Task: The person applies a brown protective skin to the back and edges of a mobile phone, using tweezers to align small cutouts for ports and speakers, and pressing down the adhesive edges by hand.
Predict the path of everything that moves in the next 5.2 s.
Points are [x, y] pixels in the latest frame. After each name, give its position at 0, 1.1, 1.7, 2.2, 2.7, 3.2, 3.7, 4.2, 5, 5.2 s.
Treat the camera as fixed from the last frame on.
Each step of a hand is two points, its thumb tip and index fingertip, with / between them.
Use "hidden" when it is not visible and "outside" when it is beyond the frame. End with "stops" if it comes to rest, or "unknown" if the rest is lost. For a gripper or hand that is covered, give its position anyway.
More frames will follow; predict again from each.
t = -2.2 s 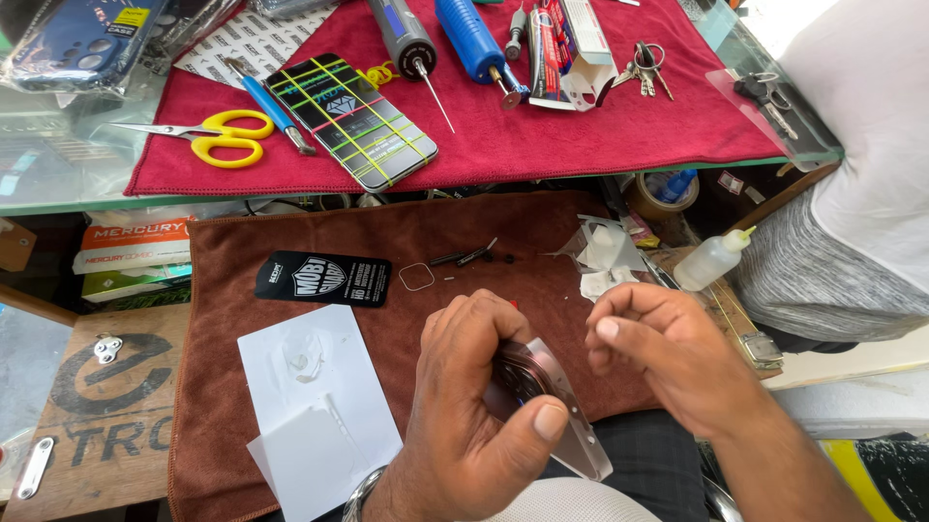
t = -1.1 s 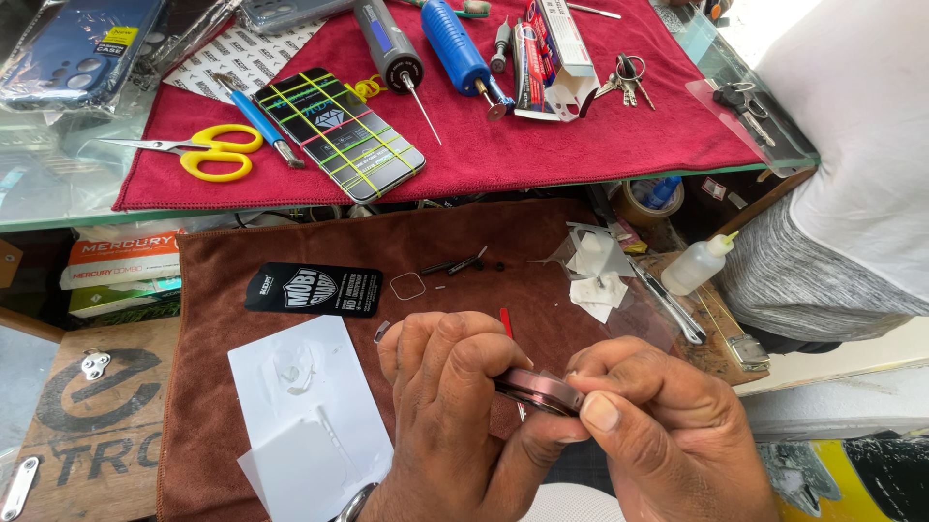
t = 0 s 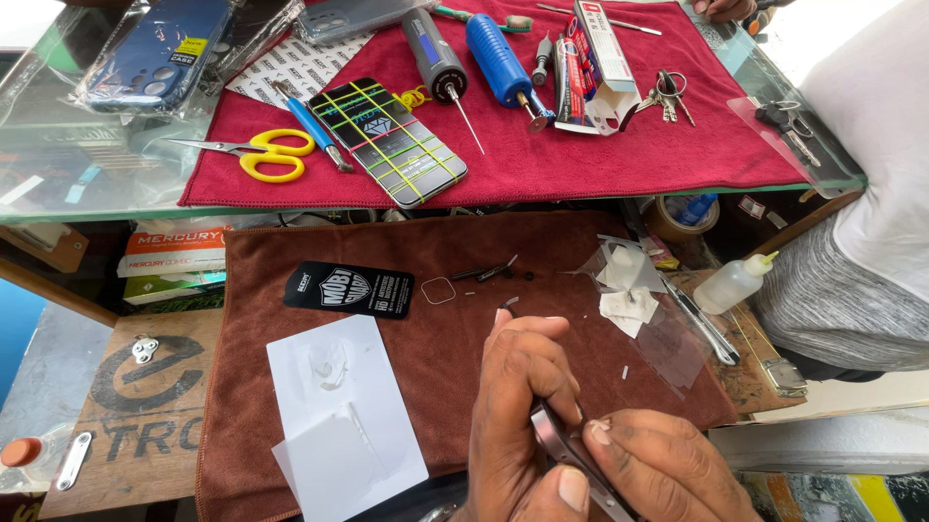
brown mobile phone: [573, 461] [612, 374] [424, 318] [569, 435] [594, 462] [596, 461] [610, 459] [604, 468] stops
red tweezers: [554, 331] [554, 331] [554, 331] [643, 306] hidden hidden [785, 453] [835, 463] [816, 464] [820, 467]
left hand: [575, 434]/[570, 408] [588, 372]/[563, 296] [399, 335]/[400, 302] [583, 438]/[554, 386] [621, 489]/[578, 415] [620, 488]/[581, 415] [652, 499]/[590, 413] [651, 479]/[597, 427] [646, 476]/[600, 438] [650, 471]/[597, 436]
right hand: [591, 498]/[594, 436] [609, 398]/[641, 367] [565, 358]/[576, 369] [651, 314]/[636, 309] [729, 459]/[718, 407] [732, 448]/[726, 408] [734, 459]/[728, 429] [737, 479]/[741, 444] [740, 483]/[744, 450] [742, 493]/[748, 463]

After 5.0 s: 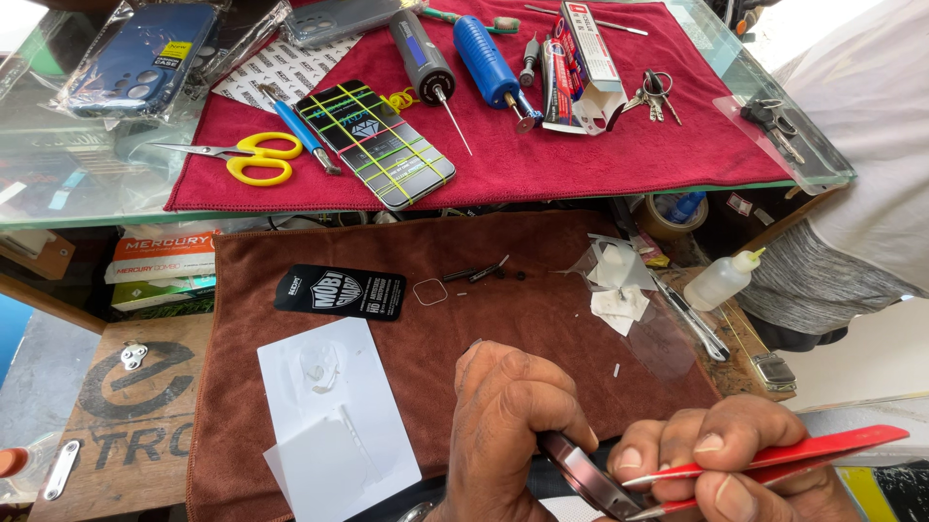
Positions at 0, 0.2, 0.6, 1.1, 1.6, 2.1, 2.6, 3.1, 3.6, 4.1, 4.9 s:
brown mobile phone: [584, 474] [583, 475] [578, 471] [574, 472] [577, 473] [575, 474] [574, 475] [574, 477] [574, 477] [569, 474] [404, 373]
red tweezers: [769, 464] [773, 466] [769, 462] [760, 461] [766, 468] [765, 469] [766, 473] [766, 477] [763, 476] [756, 472] [528, 338]
left hand: [623, 477]/[580, 439] [628, 472]/[577, 437] [616, 488]/[570, 436] [615, 487]/[570, 436] [620, 470]/[572, 438] [619, 469]/[571, 438] [613, 452]/[569, 439] [610, 462]/[568, 443] [611, 454]/[568, 441] [603, 443]/[567, 439] [365, 384]/[381, 354]
right hand: [721, 480]/[724, 447] [723, 490]/[728, 460] [713, 478]/[720, 453] [715, 473]/[711, 444] [714, 485]/[718, 456] [712, 479]/[709, 455] [711, 481]/[711, 458] [708, 486]/[703, 460] [705, 485]/[703, 458] [703, 480]/[699, 453] [642, 293]/[642, 287]

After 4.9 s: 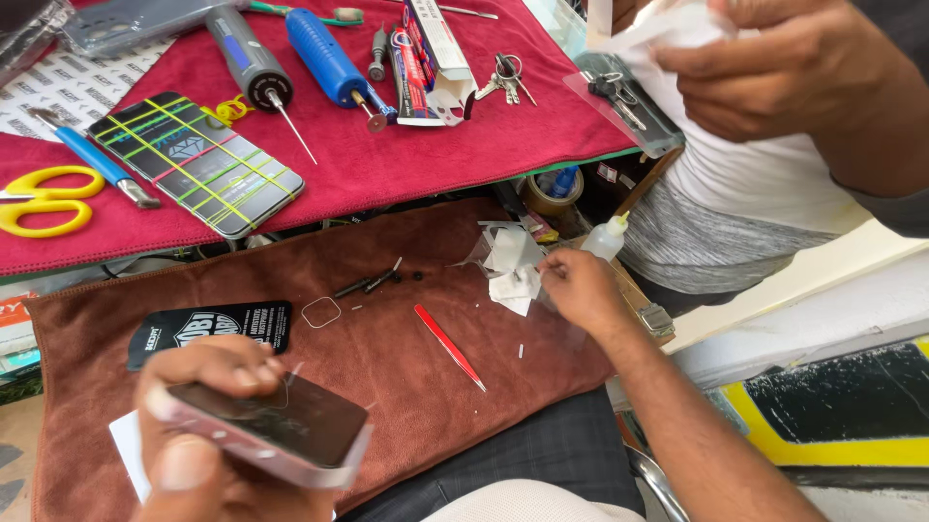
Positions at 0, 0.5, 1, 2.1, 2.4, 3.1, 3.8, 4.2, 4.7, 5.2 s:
brown mobile phone: [264, 425] [346, 450] [372, 459] [386, 494] [391, 489] [423, 481] [418, 477] [412, 482] [404, 465] [426, 476]
white backing sheet with camera cutout: [511, 249] [502, 248] [490, 271] [418, 406] [316, 398] [330, 402] [372, 406] [400, 398] [480, 410] [379, 440]
left hand: [201, 456]/[238, 405] [312, 462]/[332, 392] [342, 484]/[379, 395] outside/[405, 437] outside/[406, 434] [467, 513]/[434, 428] [465, 505]/[432, 426] [450, 514]/[427, 433] [437, 454]/[415, 451] [439, 441]/[431, 440]
right hand: [540, 271]/[540, 265] [538, 273]/[530, 248] [517, 266]/[517, 252] [546, 358]/[524, 330] [519, 345]/[510, 288] [495, 368]/[510, 274] [501, 384]/[489, 319] [510, 372]/[507, 320] [513, 406]/[517, 360] [506, 399]/[504, 325]

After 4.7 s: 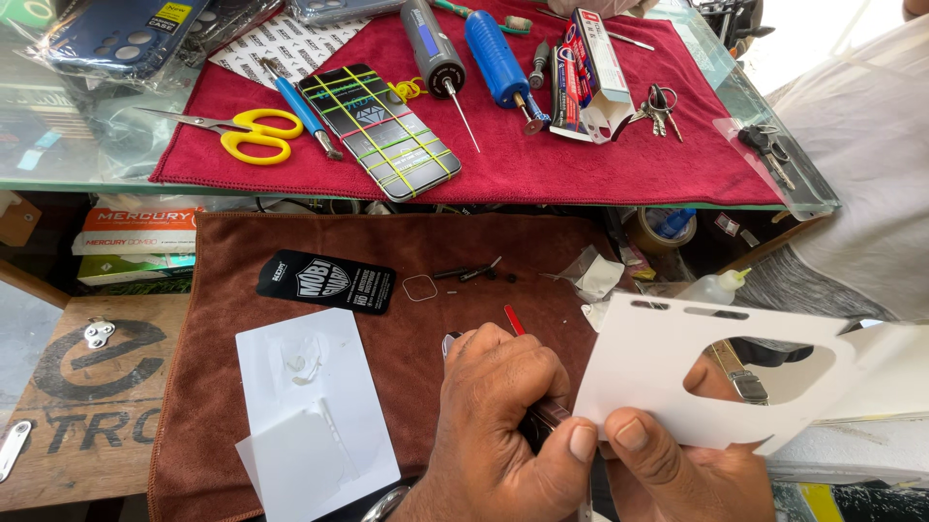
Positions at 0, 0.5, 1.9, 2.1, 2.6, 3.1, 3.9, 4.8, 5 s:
brown mobile phone: [549, 428] [560, 445] [545, 394] [546, 393] [538, 387] [525, 385] [528, 383] [567, 418] [564, 422]
white backing sheet with camera cutout: [711, 377] [715, 352] [709, 352] [701, 343] [691, 337] [665, 330] [668, 333] [645, 283] [583, 304]
left hand: [605, 421]/[544, 423] [593, 414]/[555, 419] [590, 422]/[549, 384] [590, 417]/[545, 387] [596, 405]/[542, 371] [592, 405]/[537, 370] [585, 413]/[537, 398] [580, 400]/[572, 379] [571, 395]/[566, 385]
right hand: [625, 414]/[624, 374] [634, 401]/[632, 336] [614, 384]/[681, 331] [623, 371]/[695, 319] [627, 361]/[712, 317] [632, 352]/[677, 308] [625, 362]/[679, 319] [605, 322]/[628, 291] [588, 342]/[628, 295]

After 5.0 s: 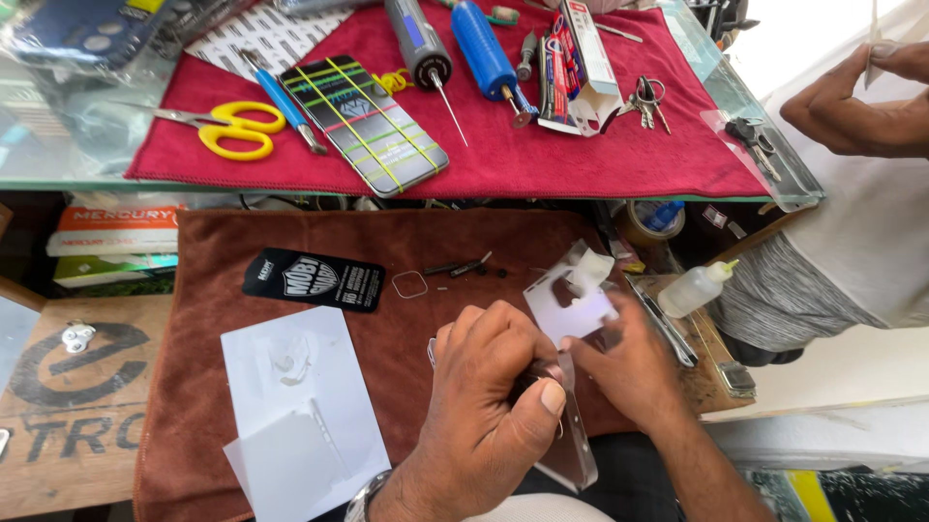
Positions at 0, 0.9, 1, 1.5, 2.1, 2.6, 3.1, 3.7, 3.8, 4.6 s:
brown mobile phone: [555, 413] [584, 424] [585, 427] [583, 436] [550, 450] [544, 449] [539, 440] [542, 444] [542, 442] [546, 415]
left hand: [561, 387]/[556, 377] [609, 440]/[585, 392] [614, 448]/[589, 401] [597, 449]/[585, 407] [610, 515]/[561, 425] [587, 503]/[558, 427] [575, 500]/[554, 431] [578, 489]/[556, 431] [582, 490]/[563, 423] [614, 458]/[561, 393]
right hand: [578, 335]/[617, 288] [624, 430]/[611, 418] [623, 426]/[611, 418] [625, 423]/[611, 421] [618, 431]/[587, 421] [608, 433]/[597, 425] [594, 427]/[605, 432] [587, 434]/[590, 430] [588, 432]/[589, 423] [612, 433]/[612, 439]

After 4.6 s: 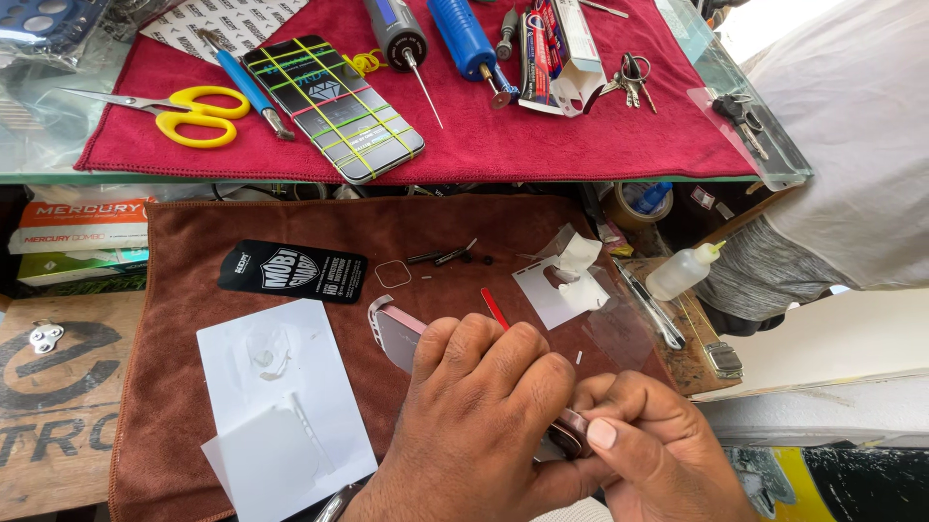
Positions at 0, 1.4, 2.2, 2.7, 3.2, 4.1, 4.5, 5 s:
brown mobile phone: [537, 413] [578, 435] [579, 413] [449, 347] [518, 424] [532, 444] [532, 437] [535, 433]
red tweezers: [495, 310] [495, 310] [495, 310] [495, 310] [537, 331] [719, 423] [707, 430] [710, 467]
left hand: [608, 459]/[552, 391] [512, 373]/[537, 398] [596, 453]/[558, 375] [433, 356]/[419, 294] [522, 463]/[495, 354] [537, 484]/[519, 375] [545, 473]/[514, 376] [543, 469]/[517, 378]
right hand: [606, 429]/[607, 434] [533, 418]/[553, 388] [550, 416]/[572, 377] [667, 303]/[627, 285] [508, 358]/[499, 346] [679, 436]/[679, 403] [677, 441]/[686, 398] [698, 479]/[706, 433]

